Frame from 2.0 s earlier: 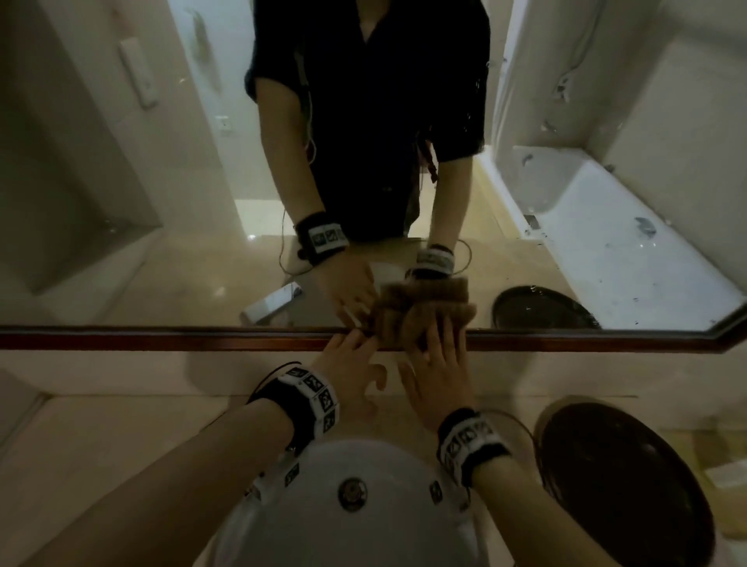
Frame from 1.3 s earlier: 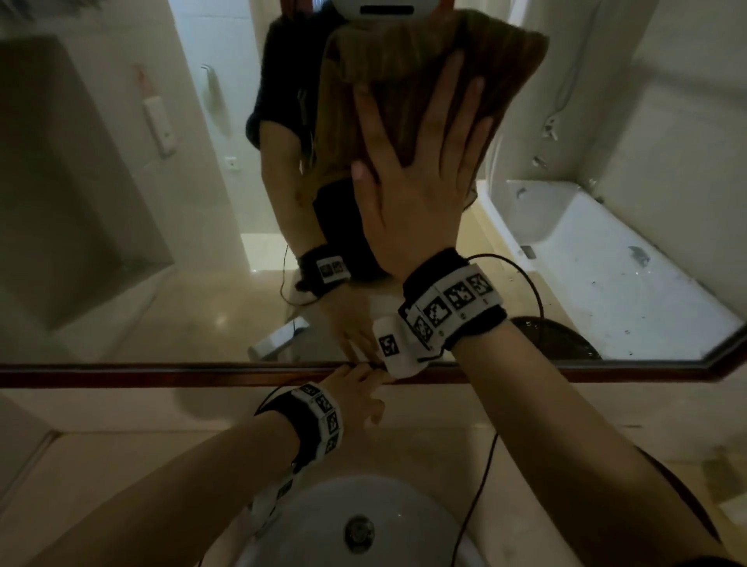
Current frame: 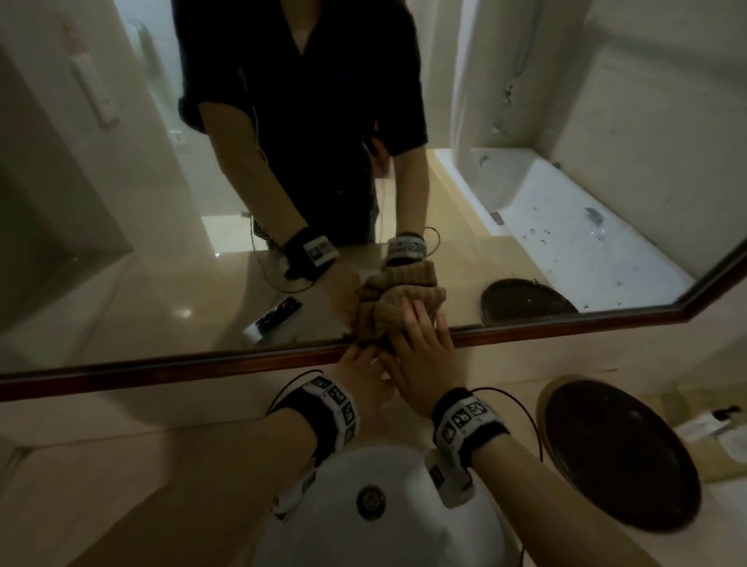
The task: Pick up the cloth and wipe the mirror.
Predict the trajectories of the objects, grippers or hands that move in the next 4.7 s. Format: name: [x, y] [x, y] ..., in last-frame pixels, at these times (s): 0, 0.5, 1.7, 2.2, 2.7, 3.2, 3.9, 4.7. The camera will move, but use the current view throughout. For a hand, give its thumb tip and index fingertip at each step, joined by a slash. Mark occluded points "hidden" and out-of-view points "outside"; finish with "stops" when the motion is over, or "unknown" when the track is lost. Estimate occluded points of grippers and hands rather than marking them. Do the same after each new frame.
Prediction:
brown cloth: [405, 313] [381, 173] [494, 327] [624, 60] [463, 312] [578, 97] [475, 314] [491, 231]
left hand: [390, 411]/[393, 376] [397, 398]/[393, 376] [464, 408]/[461, 379] [472, 414]/[462, 388] [464, 415]/[456, 364] [467, 417]/[455, 381] [468, 351]/[475, 345] [510, 275]/[525, 234]
right hand: [384, 348]/[391, 319] [345, 247]/[345, 201] [459, 368]/[472, 332] [571, 89]/[598, 43] [448, 351]/[442, 318] [515, 158]/[525, 108] [467, 366]/[460, 321] [505, 327]/[482, 346]

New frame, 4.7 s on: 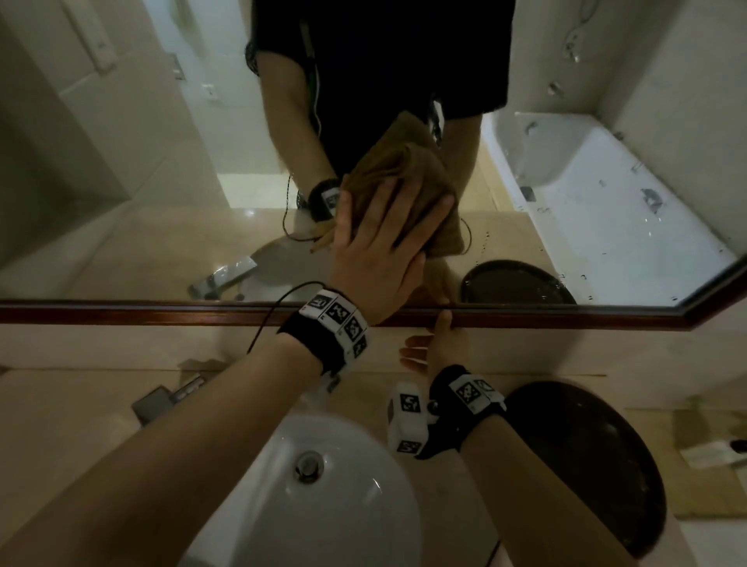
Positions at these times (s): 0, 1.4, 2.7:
brown cloth: [399, 193] [497, 188] [483, 298]
left hand: [423, 248]/[439, 199] [498, 237]/[550, 191] [470, 337]/[511, 309]
right hand: [445, 311]/[422, 329] [443, 312]/[427, 331] [491, 317]/[472, 331]

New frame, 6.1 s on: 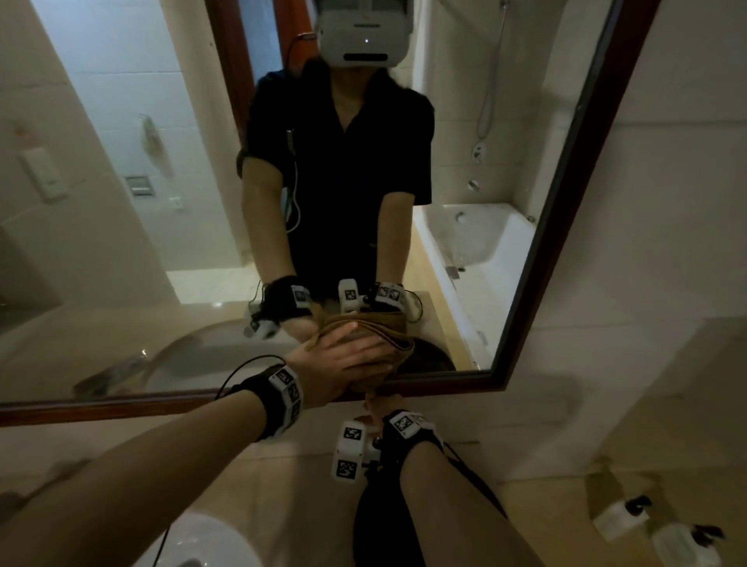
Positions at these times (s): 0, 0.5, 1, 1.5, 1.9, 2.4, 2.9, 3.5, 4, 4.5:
brown cloth: [368, 348] [440, 229] [405, 364] [451, 359] [481, 292] [497, 225] outside [525, 69] outside outside
left hand: [335, 373]/[376, 356] [438, 275]/[478, 241] [380, 385]/[418, 360] [435, 387]/[472, 360] [476, 325]/[511, 292] [506, 273]/[537, 223] outside [535, 137]/[574, 49] outside outside
right hand: [364, 398]/[370, 401] [367, 387]/[368, 399] [407, 395]/[392, 401] [455, 399]/[442, 401] [486, 386]/[480, 400] [490, 357]/[502, 374] [572, 105]/[609, 146] [584, 115]/[600, 143] [582, 112]/[593, 133] outside

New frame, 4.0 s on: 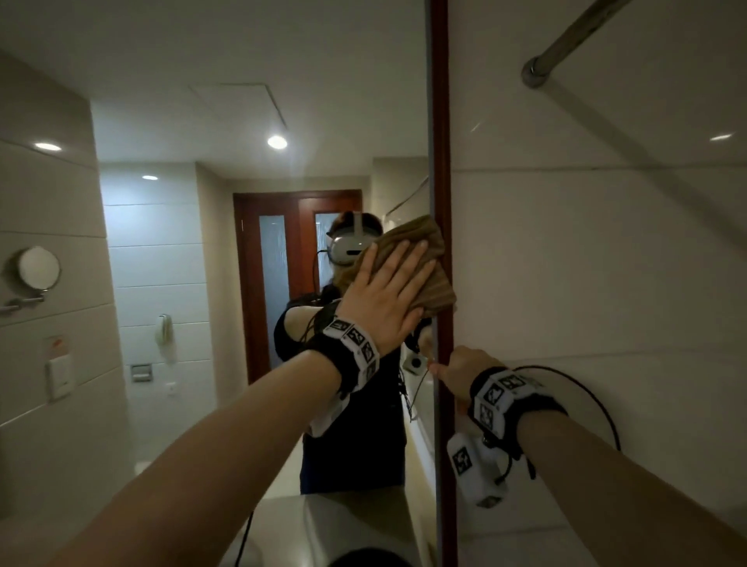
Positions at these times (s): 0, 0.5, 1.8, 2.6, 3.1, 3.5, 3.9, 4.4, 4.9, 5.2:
brown cloth: [403, 267] [258, 152] [291, 267] [389, 178] [397, 220] [347, 93] [264, 100] [338, 122] [285, 110] [402, 147]
left hand: [418, 310]/[426, 261] [289, 191]/[284, 140] [309, 300]/[313, 251] [410, 221]/[414, 175] [410, 255]/[422, 214] [373, 129]/[374, 79] [303, 131]/[291, 80] [363, 160]/[356, 110] [317, 140]/[299, 90] [426, 188]/[423, 141]
right hand: [431, 364]/[448, 373] [434, 295]/[447, 286] [427, 297]/[443, 294] [438, 277]/[452, 295] [436, 284]/[445, 294] [433, 297]/[448, 291] [433, 292]/[445, 282] [431, 284]/[446, 285] stops

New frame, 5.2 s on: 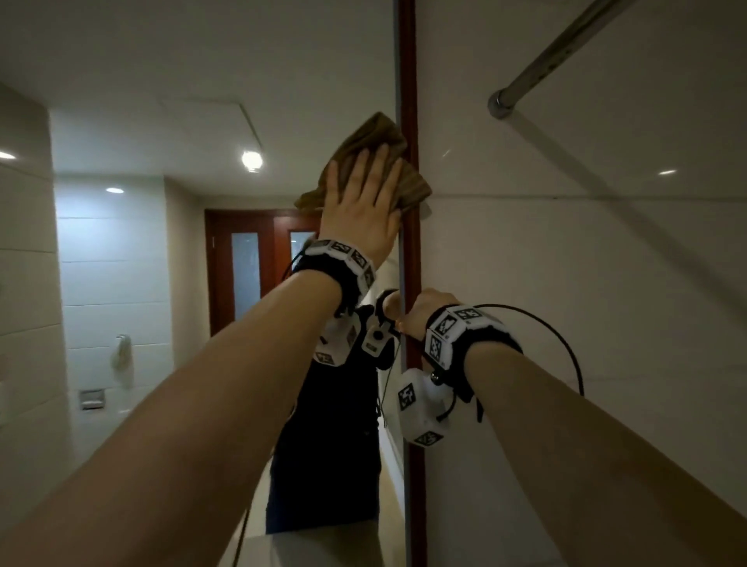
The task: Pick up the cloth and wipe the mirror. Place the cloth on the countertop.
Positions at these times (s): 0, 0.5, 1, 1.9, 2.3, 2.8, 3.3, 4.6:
brown cloth: [371, 170] [374, 476] outside outside hidden hidden hidden hidden
left hand: [396, 211]/[392, 165] [385, 529]/[396, 475] outside outside unknown
right hand: [403, 311]/[414, 307] [420, 359]/[426, 365] outside outside unknown

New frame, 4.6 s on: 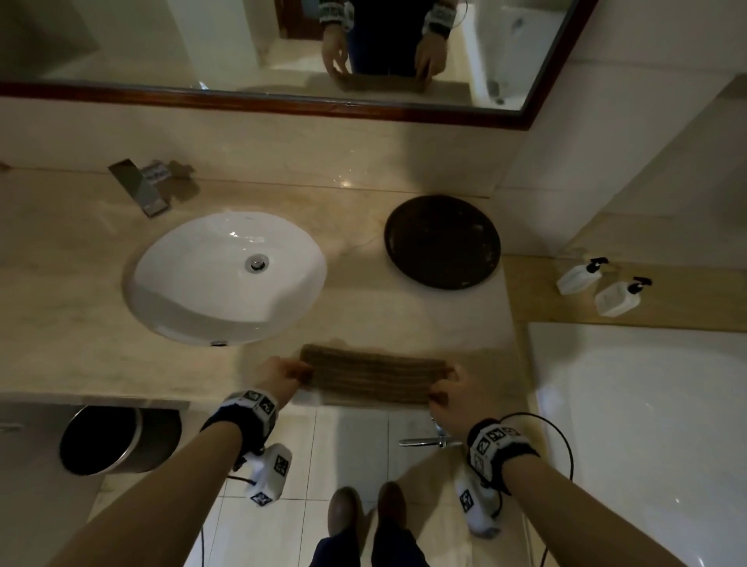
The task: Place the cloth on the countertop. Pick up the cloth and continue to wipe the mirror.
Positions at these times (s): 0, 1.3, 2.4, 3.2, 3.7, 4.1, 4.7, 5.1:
brown cloth: [373, 375] [459, 176] [469, 100] [469, 94] outside outside hidden outside
left hand: [299, 375]/[313, 371] [395, 165]/[395, 160] [427, 87]/[445, 112] [460, 100]/[433, 92] outside outside unknown
right hand: [430, 401]/[430, 398] [528, 175]/[533, 174] [520, 97]/[496, 102] [486, 89]/[505, 87] outside outside unknown

